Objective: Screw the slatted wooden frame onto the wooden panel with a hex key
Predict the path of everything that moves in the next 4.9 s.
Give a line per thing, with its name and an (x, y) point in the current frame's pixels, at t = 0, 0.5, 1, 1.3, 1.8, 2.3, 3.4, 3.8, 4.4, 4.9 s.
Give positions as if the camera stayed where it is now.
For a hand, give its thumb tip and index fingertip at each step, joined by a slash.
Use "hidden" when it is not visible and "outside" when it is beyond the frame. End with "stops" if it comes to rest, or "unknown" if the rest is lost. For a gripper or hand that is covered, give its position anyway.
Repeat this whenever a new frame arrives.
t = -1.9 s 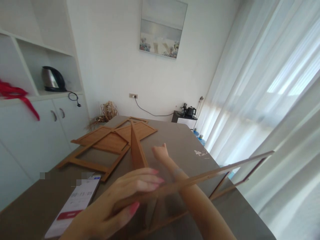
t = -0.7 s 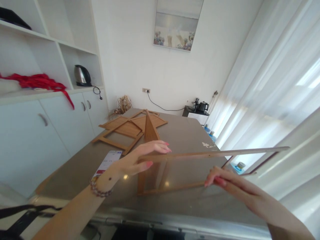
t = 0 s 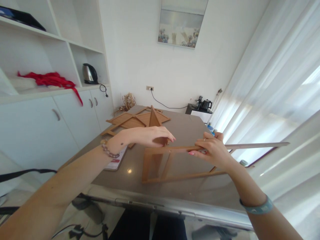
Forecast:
long slatted wooden frame: (207, 162) (209, 164) (210, 164) (214, 164) (211, 164) (215, 161) (211, 160) stops
solid wooden panel: (155, 130) (158, 137) (167, 133) (160, 121) (168, 118) (171, 123) (175, 131) (176, 132) (172, 138) (174, 138)
left hand: (163, 144)/(174, 143) (167, 140)/(163, 141) (162, 125)/(163, 123) (154, 110)/(153, 108) (136, 114)/(141, 114) (138, 121)/(144, 121) (153, 127)/(155, 127) (152, 131)/(150, 130) (159, 148)/(140, 138) (159, 164)/(147, 153)
right hand: (188, 153)/(201, 153) (189, 155)/(201, 155) (189, 153)/(199, 153) (191, 153)/(201, 154) (203, 137)/(205, 124) (200, 135)/(199, 125) (191, 132)/(198, 132) (195, 130)/(198, 132) (197, 134)/(197, 136) (198, 136)/(197, 138)

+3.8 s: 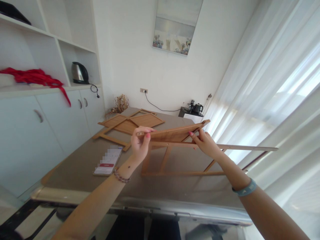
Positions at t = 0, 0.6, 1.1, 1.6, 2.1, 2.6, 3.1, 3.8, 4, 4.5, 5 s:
solid wooden panel: (172, 135) (168, 140) (170, 141) (171, 143) (181, 138) (174, 136) (168, 139) (167, 139) (164, 139) stops
left hand: (151, 135)/(148, 133) (156, 151)/(138, 141) (156, 167)/(144, 156) (151, 158)/(152, 167) (148, 160)/(151, 169) (147, 156)/(150, 166) (147, 154)/(151, 162) (146, 154)/(150, 163) (146, 154)/(151, 163) (146, 155)/(151, 163) (147, 152)/(151, 160)
right hand: (189, 133)/(192, 134) (192, 137)/(191, 139) (193, 138)/(191, 141) (192, 135)/(195, 142) (192, 128)/(192, 126) (179, 130)/(178, 130) (171, 134)/(169, 134) (172, 129)/(168, 129) (170, 130)/(166, 130) (170, 132)/(166, 133) (170, 132)/(165, 133)

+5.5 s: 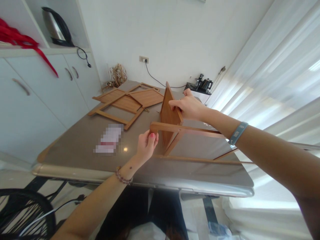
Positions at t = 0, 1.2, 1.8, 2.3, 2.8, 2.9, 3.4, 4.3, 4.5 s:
left hand: (152, 133)/(157, 141) (153, 134)/(157, 142) (153, 130)/(157, 139) (154, 131)/(158, 140) (168, 127)/(170, 115) (179, 128)/(182, 117) (180, 133)/(188, 118) (176, 132)/(188, 119) (176, 133)/(188, 118)
right hand: (180, 110)/(173, 111) (179, 110)/(174, 112) (180, 111)/(173, 112) (179, 111)/(172, 112) (177, 111)/(170, 111) (175, 111)/(170, 110) (174, 113)/(171, 111) (213, 120)/(203, 109) (212, 127)/(200, 117)

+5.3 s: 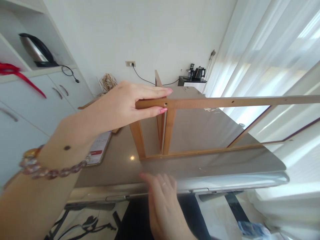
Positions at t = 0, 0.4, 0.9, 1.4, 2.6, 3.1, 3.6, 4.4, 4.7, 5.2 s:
long slatted wooden frame: (225, 127) (237, 127) (241, 130) (222, 128) (183, 125) (216, 124) (250, 132) (245, 120) (233, 122) (227, 124)
solid wooden panel: (160, 113) (156, 106) (145, 113) (140, 100) (143, 96) (143, 98) (148, 110) (157, 104) (156, 103) (156, 108)
small metal screw: (138, 108) (138, 108) (138, 108) (138, 108) (139, 110) hidden hidden (175, 107) (175, 106) (173, 104)
left hand: (164, 110)/(172, 92) (167, 111)/(177, 92) (169, 109)/(179, 92) (172, 108)/(180, 95) (175, 109)/(179, 100) (171, 109)/(180, 95) (172, 111)/(180, 95) (172, 112)/(181, 94) (173, 111)/(183, 94) (175, 109)/(184, 97)
right hand: (158, 189)/(143, 175) (159, 171)/(146, 163) (115, 180)/(104, 168) (121, 114)/(126, 112) (139, 112)/(144, 110) (118, 110)/(123, 107) (125, 152)/(124, 158) (182, 107)/(180, 119) (180, 106)/(181, 116) (174, 104)/(180, 114)

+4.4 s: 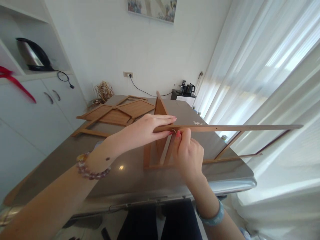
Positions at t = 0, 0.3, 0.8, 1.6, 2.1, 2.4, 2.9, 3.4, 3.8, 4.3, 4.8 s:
long slatted wooden frame: (218, 143) (211, 145) (207, 146) (213, 143) (214, 141) (216, 142) (215, 141) (216, 142) (218, 142) (220, 144) (224, 145)
solid wooden panel: (161, 127) (160, 126) (160, 130) (158, 124) (158, 123) (153, 123) (157, 123) (157, 124) (160, 124) stops
left hand: (172, 134)/(178, 120) (173, 133)/(179, 121) (174, 133)/(181, 123) (170, 133)/(180, 122) (170, 129)/(181, 122) (173, 130)/(175, 128) (175, 137)/(179, 128) (176, 137)/(176, 130) (177, 135)/(179, 130) (175, 135)/(176, 130) (181, 135)/(179, 132)
right hand: (179, 132)/(178, 138) (178, 131)/(178, 137) (174, 130)/(177, 135) (174, 131)/(178, 137) (175, 131)/(178, 136) (177, 129)/(179, 135) (175, 129)/(178, 134) (175, 129)/(181, 122) (176, 129)/(181, 127) (176, 129)/(185, 129) (176, 131)/(185, 129)

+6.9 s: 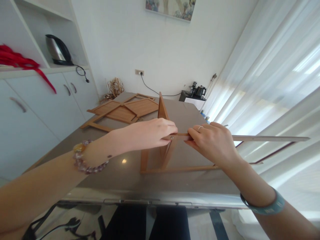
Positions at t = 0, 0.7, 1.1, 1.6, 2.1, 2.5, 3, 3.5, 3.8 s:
long slatted wooden frame: (218, 153) (220, 157) (221, 158) (222, 160) (220, 158) (217, 156) stops
metal hex key: hidden hidden hidden hidden (179, 145) (176, 140) (174, 140) stops
right hand: (188, 134)/(196, 138) (196, 179)/(202, 169) (186, 178)/(187, 171) (185, 173)/(187, 162) (184, 153)/(187, 152) (176, 143)/(180, 146) (175, 144)/(178, 151) (175, 143)/(179, 148) (175, 142)/(180, 149)

